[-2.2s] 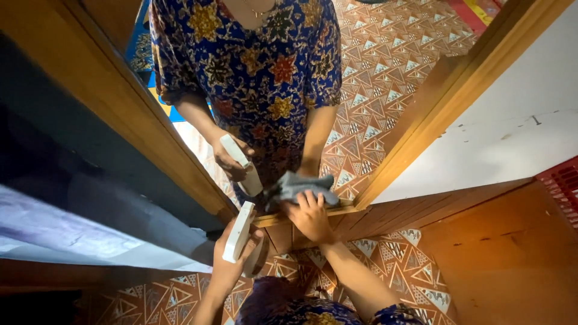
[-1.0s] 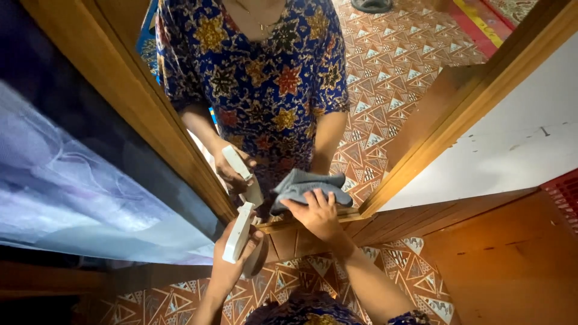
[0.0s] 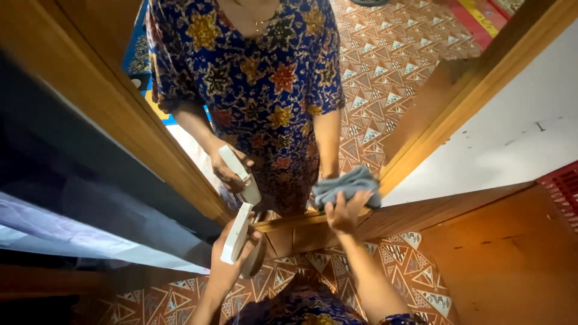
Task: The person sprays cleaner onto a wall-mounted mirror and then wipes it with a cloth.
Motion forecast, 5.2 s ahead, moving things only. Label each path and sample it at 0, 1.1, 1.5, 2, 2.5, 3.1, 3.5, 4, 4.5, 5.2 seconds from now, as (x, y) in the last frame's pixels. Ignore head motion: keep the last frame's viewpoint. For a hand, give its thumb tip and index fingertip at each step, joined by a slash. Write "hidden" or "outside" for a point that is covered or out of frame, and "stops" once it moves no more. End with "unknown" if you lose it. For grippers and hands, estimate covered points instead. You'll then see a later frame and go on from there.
gray cleaning cloth: (348, 190) (304, 176) (374, 84) (284, 68) outside (362, 146) (336, 188) (304, 168) (313, 197) (293, 191)
spray bottle with white trigger head: (243, 241) (243, 241) (243, 243) (249, 238) (245, 239) (249, 244) (250, 251) (244, 253) (238, 251) (230, 247)
left hand: (255, 238)/(250, 214) (256, 239)/(249, 215) (257, 237)/(249, 215) (261, 235)/(253, 213) (255, 236)/(250, 211) (261, 241)/(256, 216) (261, 248)/(254, 223) (260, 244)/(247, 225) (251, 248)/(242, 224) (243, 247)/(241, 222)
right hand: (330, 201)/(343, 187) (279, 196)/(270, 188) (319, 120)/(340, 82) (248, 128)/(220, 90) outside (329, 165)/(350, 140) (313, 201)/(321, 186) (278, 188)/(281, 177) (297, 217)/(291, 203) (268, 208)/(270, 193)

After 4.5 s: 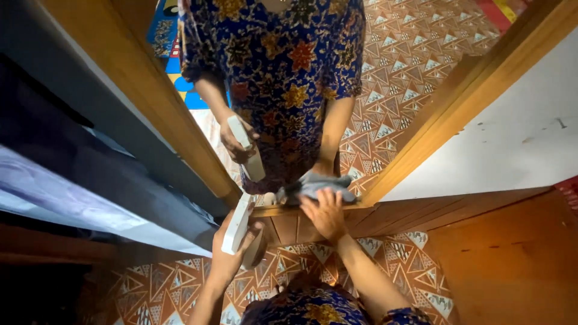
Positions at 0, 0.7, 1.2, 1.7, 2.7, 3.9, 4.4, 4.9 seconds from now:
gray cleaning cloth: (321, 190) (302, 181) (340, 198) (316, 202) (353, 170) outside (335, 134) (365, 60)
spray bottle with white trigger head: (244, 233) (236, 229) (236, 227) (245, 221) (240, 217) (238, 214) (235, 220) (231, 226)
left hand: (256, 231)/(250, 207) (248, 229)/(248, 205) (247, 227)/(247, 204) (257, 219)/(254, 198) (249, 218)/(246, 194) (247, 217)/(247, 194) (245, 221)/(243, 198) (240, 226)/(240, 201)
right hand: (303, 208)/(299, 193) (276, 195)/(279, 180) (328, 200)/(353, 198) (307, 208)/(331, 203) (320, 183)/(337, 168) outside (292, 165)/(289, 137) (286, 119)/(304, 70)

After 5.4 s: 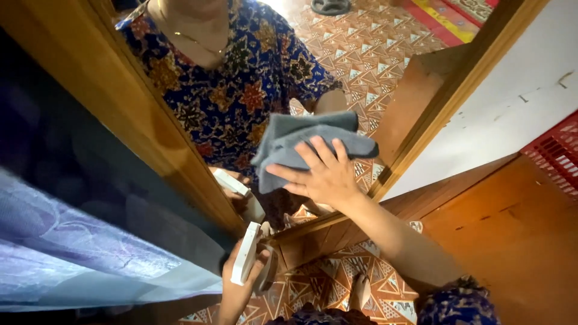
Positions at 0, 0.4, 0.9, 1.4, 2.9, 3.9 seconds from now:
gray cleaning cloth: (312, 149) (345, 7) (420, 89) (356, 187) (331, 155) (329, 211)
left hand: (261, 259)/(255, 236) (263, 257)/(255, 232) (268, 257)/(259, 236) (273, 256)/(265, 234) (262, 262)/(253, 239) (270, 256)/(263, 232)
right hand: (279, 183)/(269, 166) (299, 47)/outside (376, 121)/(418, 78) (332, 198)/(353, 181) (294, 180)/(310, 154) (309, 222)/(328, 207)

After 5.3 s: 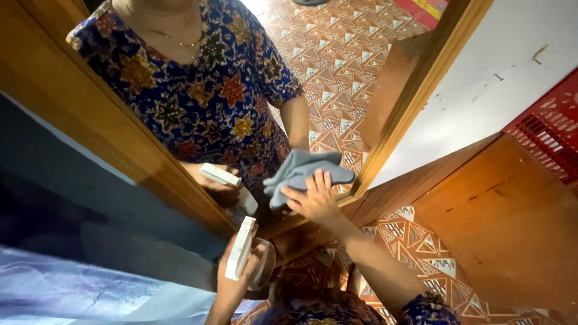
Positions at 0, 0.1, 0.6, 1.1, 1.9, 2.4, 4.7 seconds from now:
gray cleaning cloth: (310, 178) (310, 177) (307, 27) (324, 117) (335, 172) (353, 16) hidden
spray bottle with white trigger head: (247, 255) (247, 256) (244, 257) (245, 257) (254, 263) (254, 263) (240, 267)
left hand: (259, 253)/(252, 228) (258, 252)/(252, 229) (255, 253)/(247, 230) (257, 253)/(249, 233) (263, 260)/(252, 239) (261, 259)/(248, 237) (249, 263)/(233, 244)
right hand: (288, 201)/(283, 184) (288, 202)/(282, 187) (256, 93)/(246, 32) unknown

